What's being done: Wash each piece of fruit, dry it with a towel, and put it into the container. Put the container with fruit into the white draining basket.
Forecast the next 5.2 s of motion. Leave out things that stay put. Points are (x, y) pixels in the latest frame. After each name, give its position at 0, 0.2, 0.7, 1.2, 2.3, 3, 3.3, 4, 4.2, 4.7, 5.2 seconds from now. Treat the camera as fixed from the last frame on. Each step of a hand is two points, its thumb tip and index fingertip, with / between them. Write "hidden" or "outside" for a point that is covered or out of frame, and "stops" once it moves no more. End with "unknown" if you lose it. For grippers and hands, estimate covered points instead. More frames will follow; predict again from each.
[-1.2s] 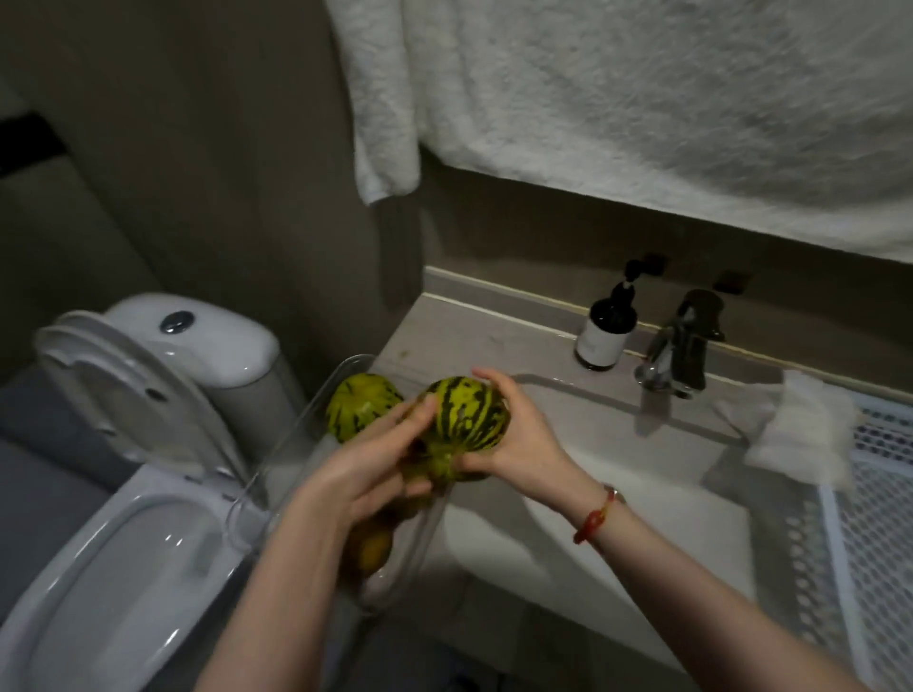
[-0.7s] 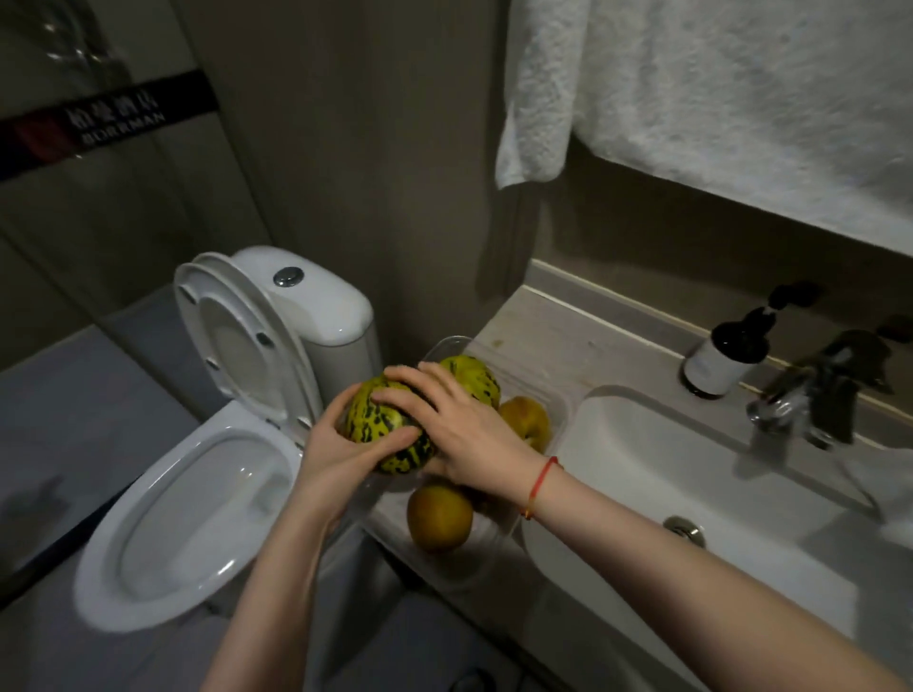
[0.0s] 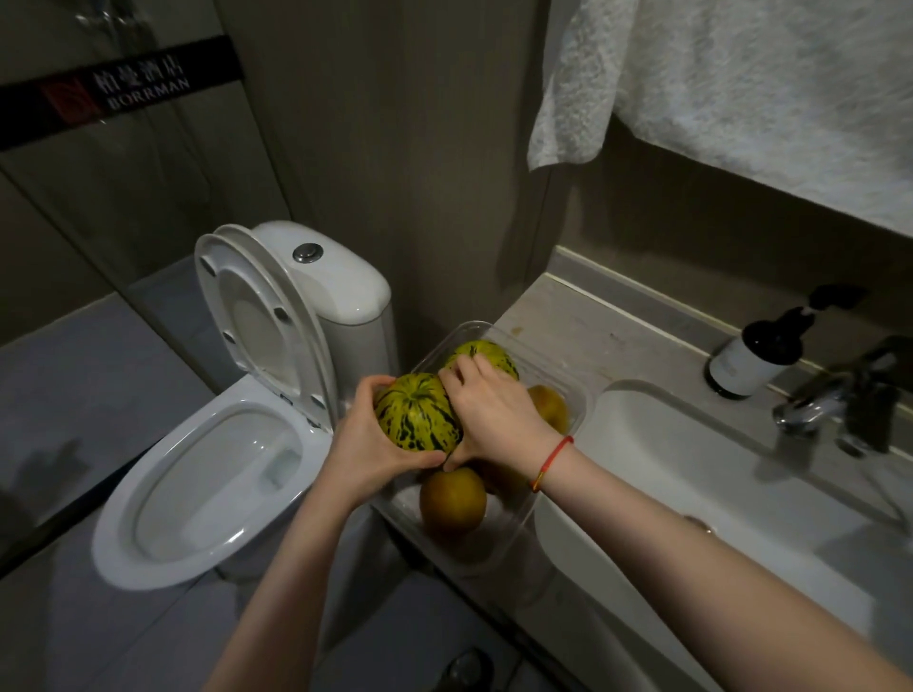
green striped melon: (418, 415) (416, 426) (422, 436) (427, 439) (420, 443) (466, 385) (576, 344) outside outside outside outside
clear plastic container with fruit: (474, 447) (474, 447) (474, 447) (474, 447) (472, 443) (529, 431) (649, 416) outside outside outside outside
left hand: (445, 459)/(399, 380) (441, 468)/(396, 396) (443, 469)/(402, 387) (436, 470)/(406, 393) (388, 491)/(387, 493) (399, 375)/(394, 379) (509, 313)/(509, 316) outside outside outside outside
right hand: (440, 462)/(441, 364) (437, 468)/(435, 376) (432, 456)/(432, 373) (436, 457)/(436, 383) (532, 363)/(533, 365) (622, 394)/(655, 421) (776, 415)/(815, 456) outside outside outside outside

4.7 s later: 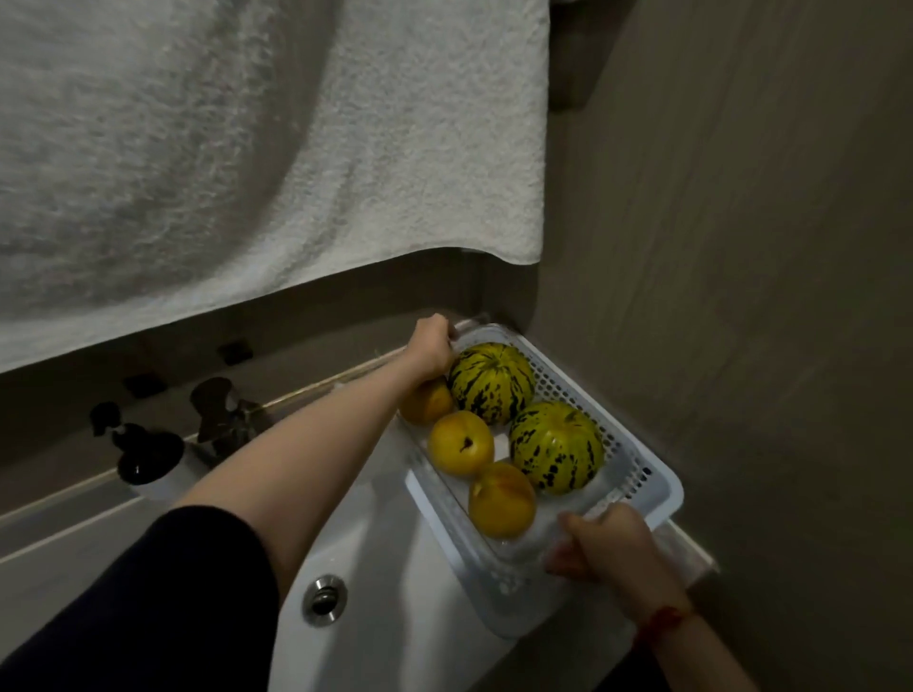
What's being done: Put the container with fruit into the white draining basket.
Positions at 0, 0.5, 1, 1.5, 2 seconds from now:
green striped melon: (491, 382) (495, 398) stops
clear plastic container with fruit: (511, 449) (507, 462) stops
left hand: (446, 346)/(449, 339) (457, 361)/(462, 351) (454, 372)/(464, 363) (454, 369)/(465, 361) (456, 378)/(464, 357)
right hand: (557, 517)/(564, 531) (529, 521)/(546, 514) (565, 511)/(563, 512) (556, 512)/(559, 509) (541, 524)/(569, 506)

